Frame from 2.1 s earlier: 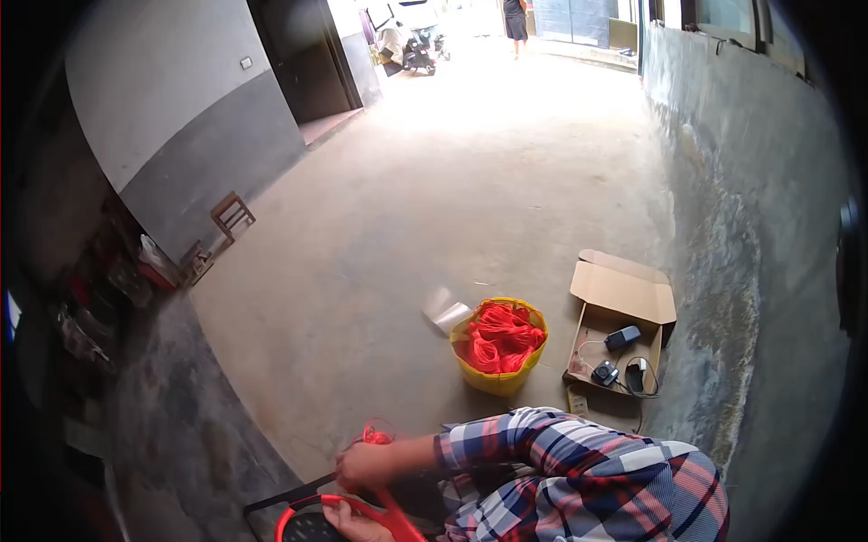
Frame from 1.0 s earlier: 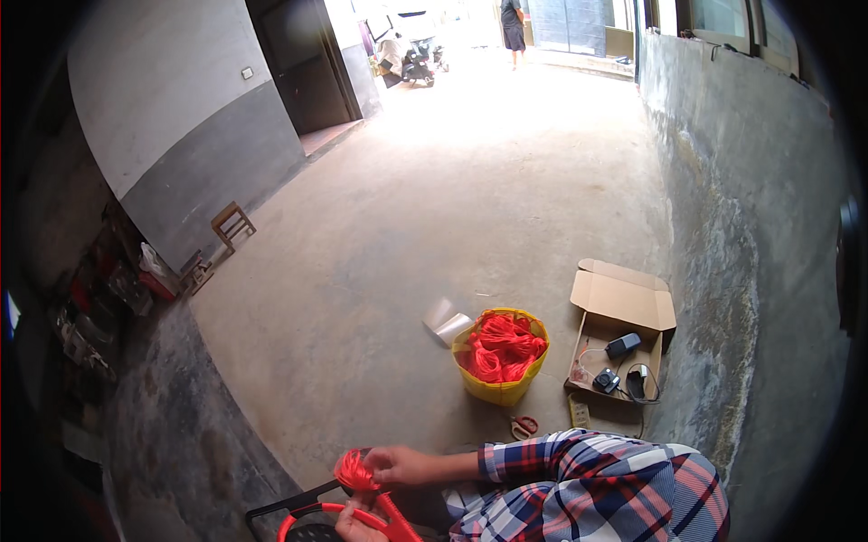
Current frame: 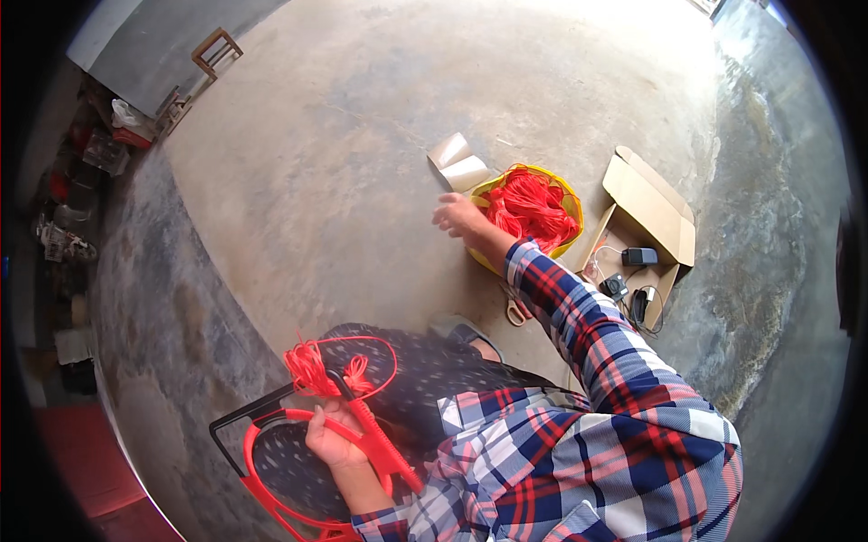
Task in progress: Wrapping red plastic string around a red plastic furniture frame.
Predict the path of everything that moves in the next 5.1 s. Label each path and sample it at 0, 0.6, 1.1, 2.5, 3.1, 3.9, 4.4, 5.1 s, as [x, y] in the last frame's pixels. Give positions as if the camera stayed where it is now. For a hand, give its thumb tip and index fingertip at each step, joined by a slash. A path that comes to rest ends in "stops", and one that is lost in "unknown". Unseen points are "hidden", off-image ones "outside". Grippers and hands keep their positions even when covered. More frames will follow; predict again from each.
red and black plastic frame: [309, 467] [304, 461] [307, 463] [321, 453] [322, 448] [320, 454] [321, 453] [331, 436]
bundle of red plastic string: [323, 371] [312, 383] [316, 383] [408, 373] [413, 370] [475, 276] [434, 287] [360, 317]
left hand: [312, 408]/[336, 385] [308, 412]/[337, 380] [312, 412]/[340, 385] [338, 384]/[352, 373] [331, 385]/[361, 377] [331, 393]/[350, 376] [323, 390]/[337, 372] [331, 368]/[343, 351]
right hand: [433, 210]/[436, 198] [359, 374]/[346, 359] [370, 366]/[359, 349] [414, 382]/[408, 376] [396, 382]/[370, 368] [476, 269]/[461, 274] [424, 281]/[411, 273] [382, 322]/[383, 314]

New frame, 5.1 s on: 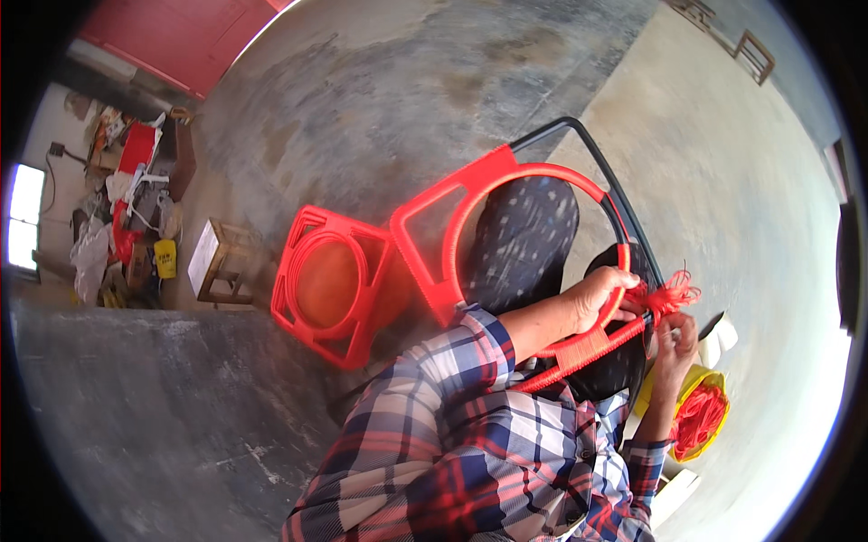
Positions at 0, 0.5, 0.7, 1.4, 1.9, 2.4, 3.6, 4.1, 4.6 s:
bundle of red plastic string: [665, 298] [675, 285] [677, 290] [681, 291] [669, 300] [725, 422] [676, 380] [649, 304] [662, 325]
left hand: [634, 276]/[643, 286] [651, 278]/[663, 294] [649, 273]/[662, 293] [655, 280]/[670, 300] [653, 280]/[661, 280] [642, 302]/[645, 316] [617, 269]/[624, 304] [624, 281]/[629, 318] [627, 291]/[634, 317]
right hand: [663, 322]/[668, 322] [667, 315]/[672, 302] [704, 321]/[702, 319] [668, 317]/[664, 304] [690, 318]/[687, 305] [767, 396]/[761, 370] [681, 386]/[678, 373] [645, 312]/[658, 277] [657, 342]/[665, 337]

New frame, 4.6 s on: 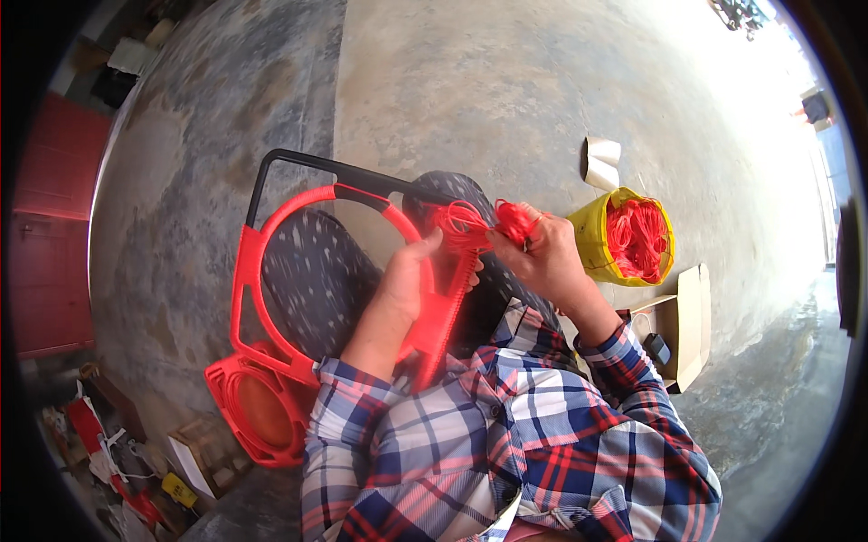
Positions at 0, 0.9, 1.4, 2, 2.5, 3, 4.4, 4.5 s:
red and black plastic frame: [345, 274] [343, 277] [326, 280] [331, 263] [338, 258] [335, 257] [339, 278] [339, 279]
bundle of red plastic string: [488, 225] [555, 256] [602, 243] [441, 203] [443, 196] [435, 202] [488, 218] [495, 211]
left hand: [435, 227]/[468, 238] [418, 227]/[453, 242] [393, 220]/[425, 223] [381, 226]/[404, 210] [388, 222]/[430, 211] [368, 237]/[396, 213] [402, 234]/[427, 228] [408, 236]/[434, 232]
right hand: [496, 243]/[503, 231] [592, 232]/[571, 254] [613, 211]/[601, 222] [424, 228]/[409, 197] [742, 25]/[749, 29] [451, 252]/[446, 248] [513, 219]/[509, 214] [525, 216]/[519, 214]

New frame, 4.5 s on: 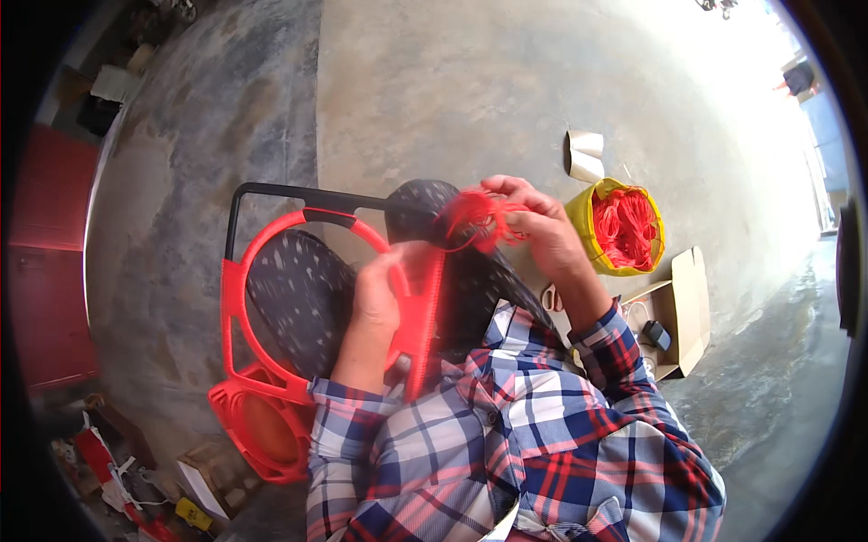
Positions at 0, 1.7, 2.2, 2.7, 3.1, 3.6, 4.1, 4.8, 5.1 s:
red and black plastic frame: [330, 295] [312, 279] [330, 293] [332, 292] [333, 292] [322, 302] [330, 300] [339, 294] [331, 298]
bundle of red plastic string: [477, 217] [457, 314] [472, 249] [447, 219] [620, 233] [576, 282] [467, 200] [424, 212] [563, 245]
left hand: [394, 248]/[420, 242] [368, 238]/[401, 237] [417, 253]/[415, 238] [387, 245]/[399, 232] [416, 247]/[441, 247] [392, 251]/[415, 236] [376, 252]/[376, 233] [395, 244]/[431, 227] [414, 257]/[441, 255]
right hand: [508, 219]/[503, 217] [463, 322]/[445, 304] [470, 225]/[462, 190] [456, 241]/[451, 217] [627, 199]/[609, 185] [572, 288]/[572, 283] [495, 210]/[476, 194] [464, 254]/[464, 231] [608, 250]/[609, 239]

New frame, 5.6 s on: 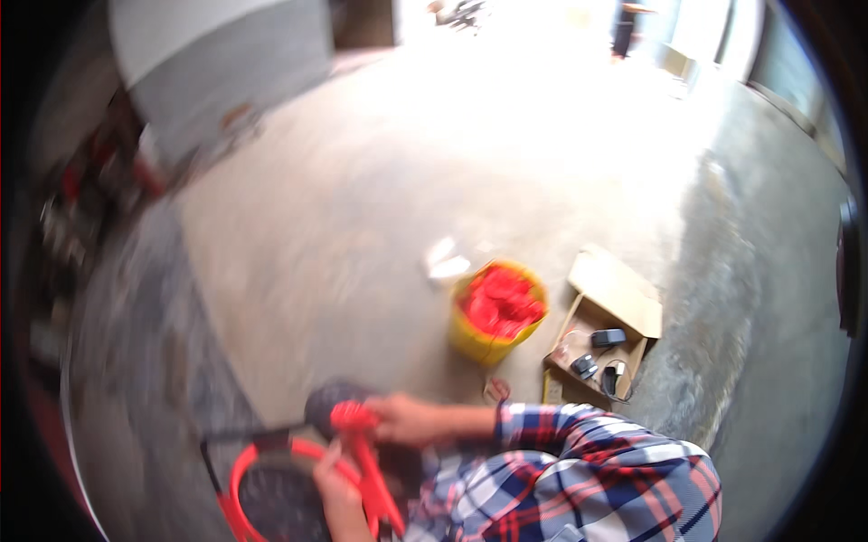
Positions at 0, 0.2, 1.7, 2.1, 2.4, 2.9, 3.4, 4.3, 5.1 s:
red and black plastic frame: [296, 495] [289, 469] [306, 490] [306, 488] [303, 490] [297, 495] [303, 495] [306, 490] [305, 487]
bundle of red plastic string: [355, 417] [358, 402] [360, 422] [347, 409] [400, 398] [506, 372] [385, 364] [353, 414] [402, 399]
left hand: [331, 444]/[351, 427] [327, 440]/[338, 420] [343, 435]/[346, 415] [326, 438]/[338, 425] [343, 434]/[356, 426] [328, 440]/[342, 418] [322, 438]/[332, 420] [324, 443]/[332, 420] [343, 432]/[359, 415]
right hand: [374, 429]/[364, 418] [367, 425]/[354, 414] [376, 420]/[345, 393] [357, 418]/[339, 402] [415, 392]/[409, 383] [492, 355]/[494, 365] [392, 368]/[371, 360] [383, 405]/[377, 396] [381, 410]/[381, 400]

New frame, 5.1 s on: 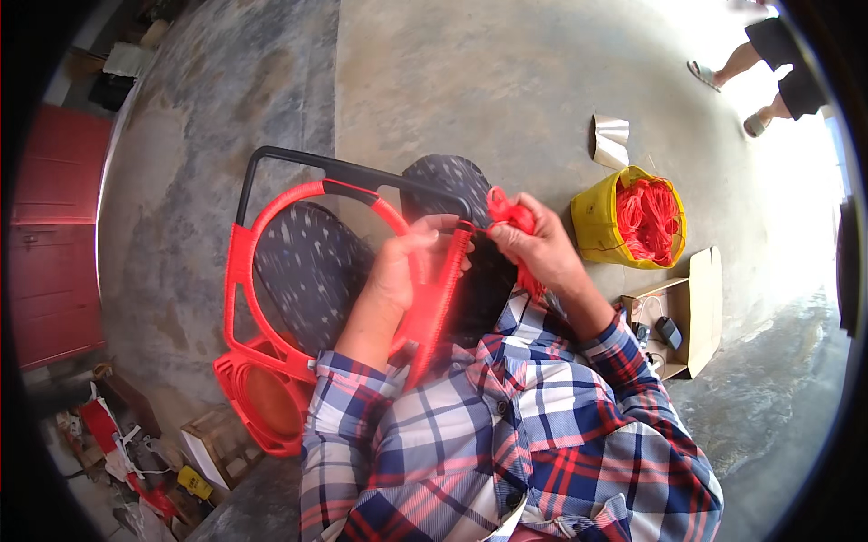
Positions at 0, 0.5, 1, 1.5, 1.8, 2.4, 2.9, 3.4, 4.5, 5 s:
bundle of red plastic string: [519, 237] [632, 212] [474, 237] [445, 222] [435, 221] [547, 250] [584, 264] [449, 206] [616, 248] [546, 247]
left hand: [429, 230]/[456, 222] [411, 212]/[443, 215] [444, 236]/[449, 222] [422, 231]/[411, 205] [415, 226]/[412, 196] [455, 242]/[485, 243] [407, 242]/[439, 221] [387, 228]/[395, 208] [433, 240]/[464, 237] [426, 240]/[459, 233]
right hand: [490, 233]/[495, 222] [646, 193]/[641, 184] [473, 240]/[465, 189] [469, 206]/[458, 185] [458, 219]/[446, 199] [557, 242]/[541, 236] [585, 244]/[578, 252] [485, 209]/[466, 185] [669, 282]/[661, 261] [564, 241]/[542, 209]

